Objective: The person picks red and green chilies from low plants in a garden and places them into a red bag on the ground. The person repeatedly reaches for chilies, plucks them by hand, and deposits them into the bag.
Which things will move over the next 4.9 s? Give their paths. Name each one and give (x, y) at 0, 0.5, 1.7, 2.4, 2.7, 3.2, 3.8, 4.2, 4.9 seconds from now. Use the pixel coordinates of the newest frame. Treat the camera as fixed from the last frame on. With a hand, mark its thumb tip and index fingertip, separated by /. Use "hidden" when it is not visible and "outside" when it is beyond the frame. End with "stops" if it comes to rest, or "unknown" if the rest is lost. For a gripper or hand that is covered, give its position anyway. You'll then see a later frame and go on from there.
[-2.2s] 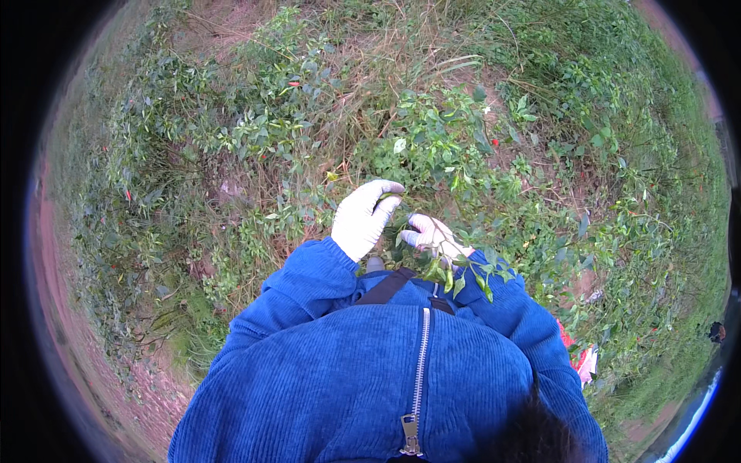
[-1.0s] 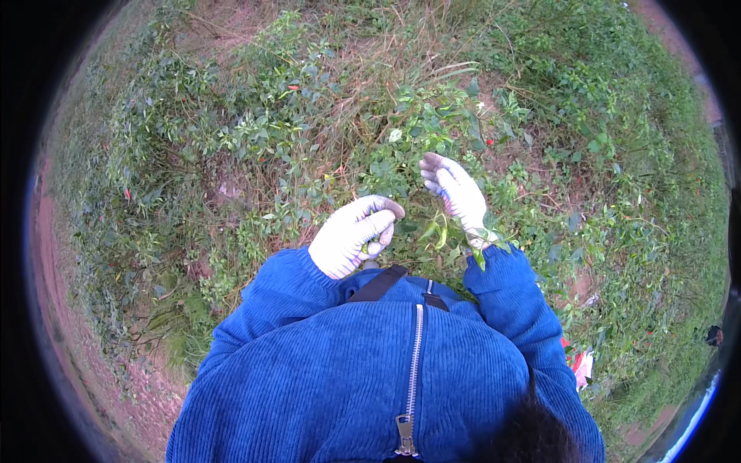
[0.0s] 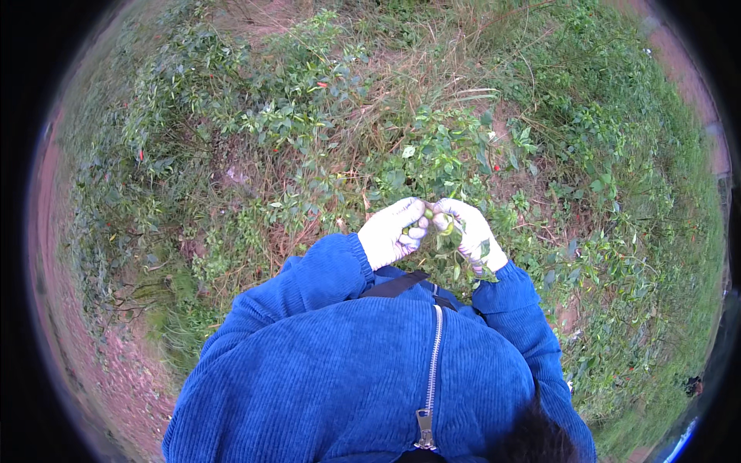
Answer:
handful of green chilies: (409, 230) (394, 236) (377, 224) (367, 249) (374, 254) (377, 234) (370, 247) (374, 234) (377, 239)
left hand: (419, 204)/(427, 207) (402, 209)/(410, 212) (377, 202)/(389, 206) (371, 220)/(383, 229) (385, 230)/(393, 235) (399, 233)/(397, 226) (383, 221)/(391, 213) (401, 242)/(399, 218) (378, 216)/(387, 220)
right hand: (434, 218)/(432, 215) (434, 205)/(426, 187) (446, 198)/(430, 180) (445, 257)/(440, 228) (440, 242)/(441, 212) (404, 245)/(412, 242) (409, 234)/(411, 222) (400, 248)/(399, 237) (414, 253)/(420, 206)

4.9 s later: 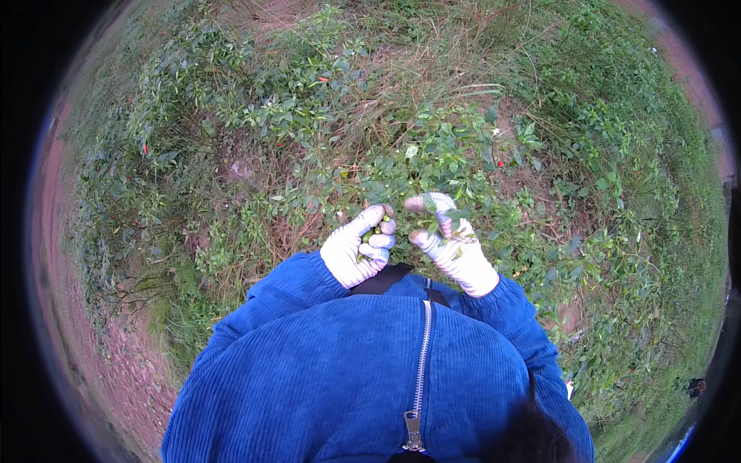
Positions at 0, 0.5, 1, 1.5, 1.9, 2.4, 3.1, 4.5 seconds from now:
handful of green chilies: (374, 230) (400, 257) (422, 225) (426, 227) (430, 229) (424, 245) hidden (471, 273)
left hand: (375, 208)/(385, 212) (414, 232)/(417, 243) (426, 207)/(430, 208) (456, 219)/(449, 221) (441, 206)/(447, 215) (427, 213)/(436, 225) (417, 229)/(417, 234) (483, 261)/(480, 273)
right hand: (410, 245)/(418, 198) (472, 175)/(471, 186) (464, 194)/(459, 190) (451, 206)/(457, 210) (483, 191)/(474, 198) (508, 198)/(493, 196) (463, 274)/(458, 257) (506, 268)/(496, 257)

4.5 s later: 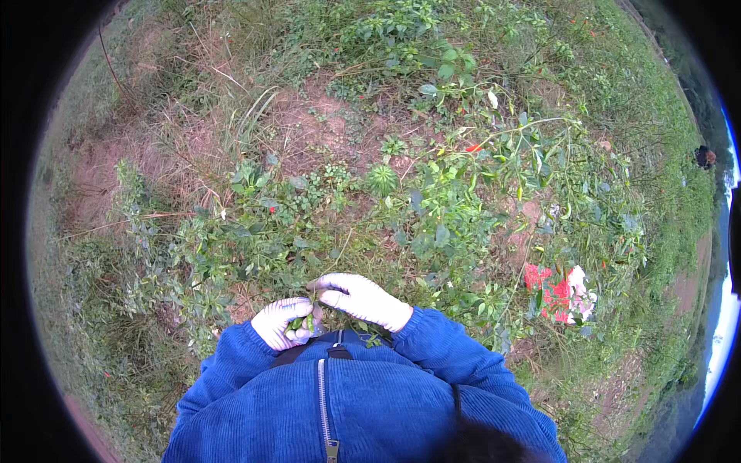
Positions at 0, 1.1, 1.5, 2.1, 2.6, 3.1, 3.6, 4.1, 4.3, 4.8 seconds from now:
handful of green chilies: (302, 323) (308, 270) (383, 306) (471, 341) (517, 357) (599, 338) hidden hidden hidden hidden
left hand: (305, 303)/(314, 313) (314, 239)/(327, 243) (430, 247)/(453, 246) (553, 354)/(551, 300) (557, 353)/(565, 305) (390, 200)/(386, 133) (211, 257)/(205, 220) (151, 376)/(147, 350) (180, 419)/(183, 393) (209, 411)/(227, 387)
right hand: (323, 298)/(315, 289) (350, 276)/(351, 230) (457, 288)/(466, 246) (533, 325)/(535, 298) (533, 357)/(538, 349) (611, 348)/(608, 341) (602, 342)/(601, 329) (326, 302)/(316, 288) (291, 255)/(292, 233) (269, 215)/(277, 216)

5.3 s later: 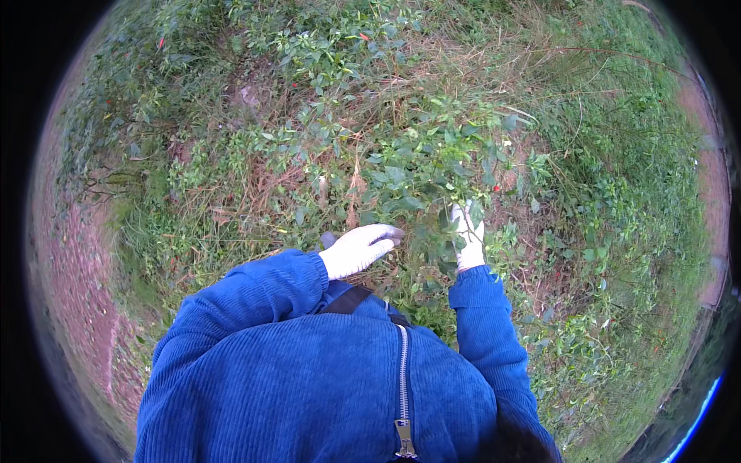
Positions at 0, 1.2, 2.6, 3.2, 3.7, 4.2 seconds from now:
red chili bunched with a few green ones: (497, 189) (497, 189) hidden (486, 288) hidden hidden
left hand: (396, 243)/(403, 235) (417, 241)/(421, 233) (483, 218)/(490, 200) (476, 244)/(471, 242) (480, 252)/(479, 251) (454, 253)/(452, 248)
right hand: (457, 208)/(458, 203) (508, 196)/(493, 199) (476, 215)/(472, 211) (495, 268)/(480, 266) (492, 285)/(488, 280) (497, 285)/(490, 286)

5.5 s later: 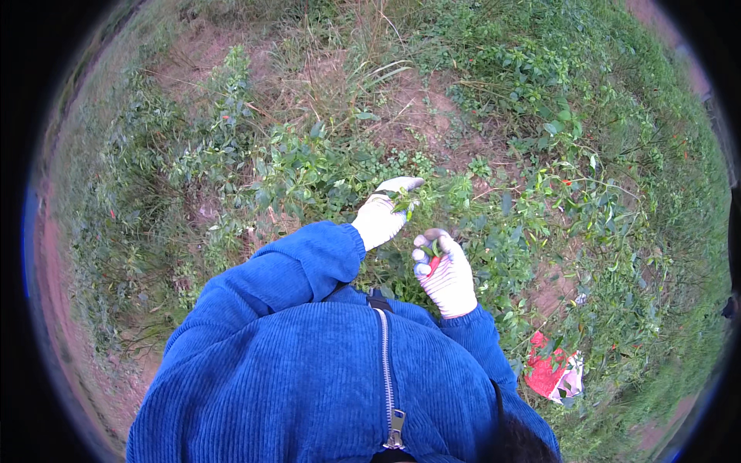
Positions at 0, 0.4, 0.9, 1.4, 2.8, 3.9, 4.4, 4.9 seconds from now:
red chili bunched with a few green ones: (434, 262) (444, 257) (458, 259) hidden (397, 247) (274, 247) (256, 282) (245, 305)
left hand: (409, 200)/(418, 187) (410, 216)/(423, 202) (404, 217)/(413, 202) (406, 230)/(407, 214) (353, 210)/(375, 213) (255, 284)/(265, 279) (250, 260)/(259, 249) (241, 286)/(253, 276)
right hand: (445, 233)/(432, 234) (454, 226)/(433, 234) (464, 228)/(451, 229) (436, 221)/(439, 213) (377, 217)/(375, 220) (249, 232)/(255, 236) (235, 305)/(226, 294) (231, 305)/(218, 287)

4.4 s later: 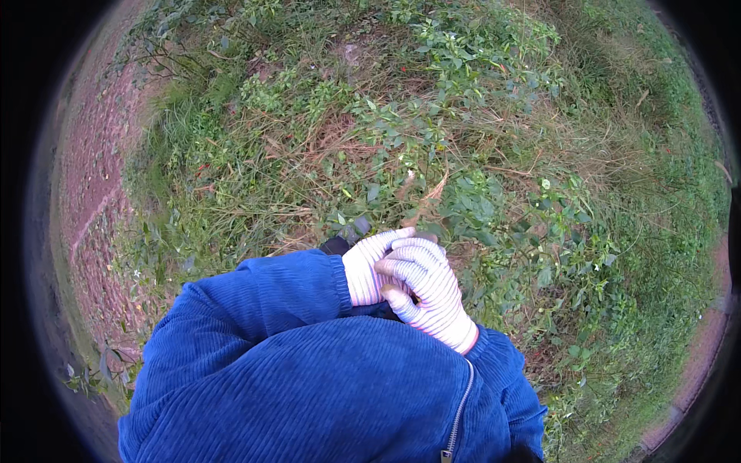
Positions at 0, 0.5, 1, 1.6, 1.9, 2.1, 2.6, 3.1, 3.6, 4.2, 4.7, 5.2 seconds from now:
red chili bunched with a few green ones: (419, 291) (360, 259) (322, 235) (289, 213) (302, 208) (310, 206) (330, 199) (339, 223) (350, 250) (369, 226) (367, 228) hidden
left hand: (413, 233)/(435, 245) (372, 232)/(388, 236) (376, 239)/(385, 241) (301, 190)/(309, 196) (349, 207)/(354, 206) (360, 205)/(363, 207) (334, 175)/(340, 185) (383, 225)/(385, 225) (364, 235)/(372, 244) (381, 209)/(386, 214) (379, 208)/(384, 214) (390, 189)/(396, 193)
right hand: (384, 290)/(386, 266) (352, 248)/(353, 204) (388, 183)/(369, 195) (371, 198)/(371, 187) (360, 218)/(366, 208) (365, 214)/(369, 209) (391, 185)/(387, 188) (406, 174)/(400, 176) (411, 189)/(405, 191) (394, 218)/(397, 210) (397, 217)/(397, 215) (409, 212)/(416, 198)

